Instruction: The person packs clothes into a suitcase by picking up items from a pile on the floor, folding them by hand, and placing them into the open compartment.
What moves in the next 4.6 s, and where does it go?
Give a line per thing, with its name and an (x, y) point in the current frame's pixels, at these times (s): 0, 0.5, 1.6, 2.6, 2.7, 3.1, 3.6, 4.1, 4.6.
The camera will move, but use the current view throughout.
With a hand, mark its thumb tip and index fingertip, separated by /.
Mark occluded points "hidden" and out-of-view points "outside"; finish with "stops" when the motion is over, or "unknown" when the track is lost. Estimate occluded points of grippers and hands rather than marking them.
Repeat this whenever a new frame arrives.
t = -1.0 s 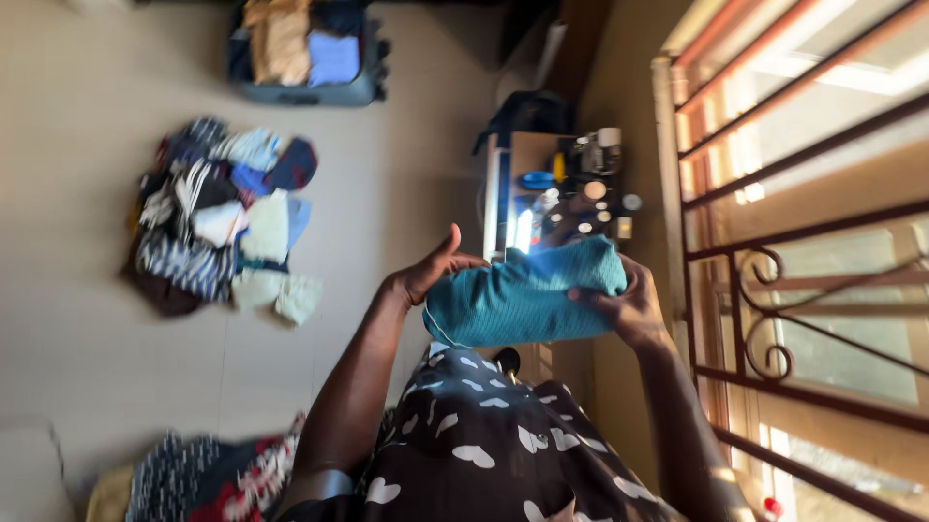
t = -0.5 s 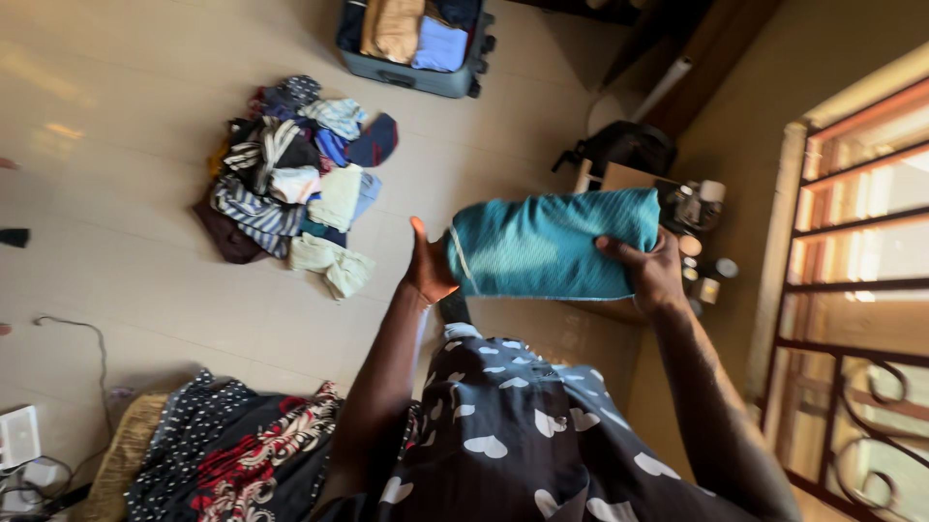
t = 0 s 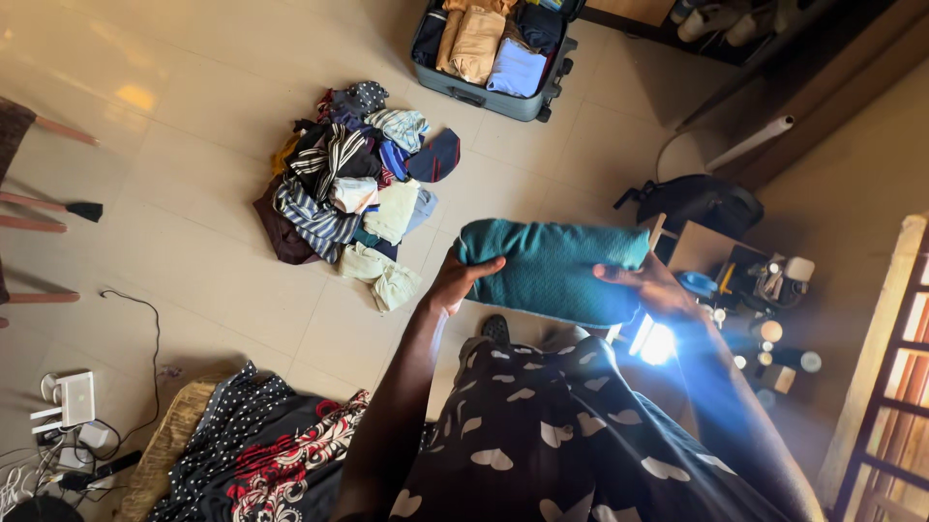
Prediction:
folded teal cloth: (552, 271) (572, 154) outside outside outside outside outside outside outside
left hand: (501, 263)/(500, 242) (527, 144)/(520, 145) outside outside outside outside outside outside (472, 3)/outside
right hand: (616, 280)/(606, 246) (613, 141)/(606, 129) outside outside outside outside outside (490, 1)/(508, 1) outside

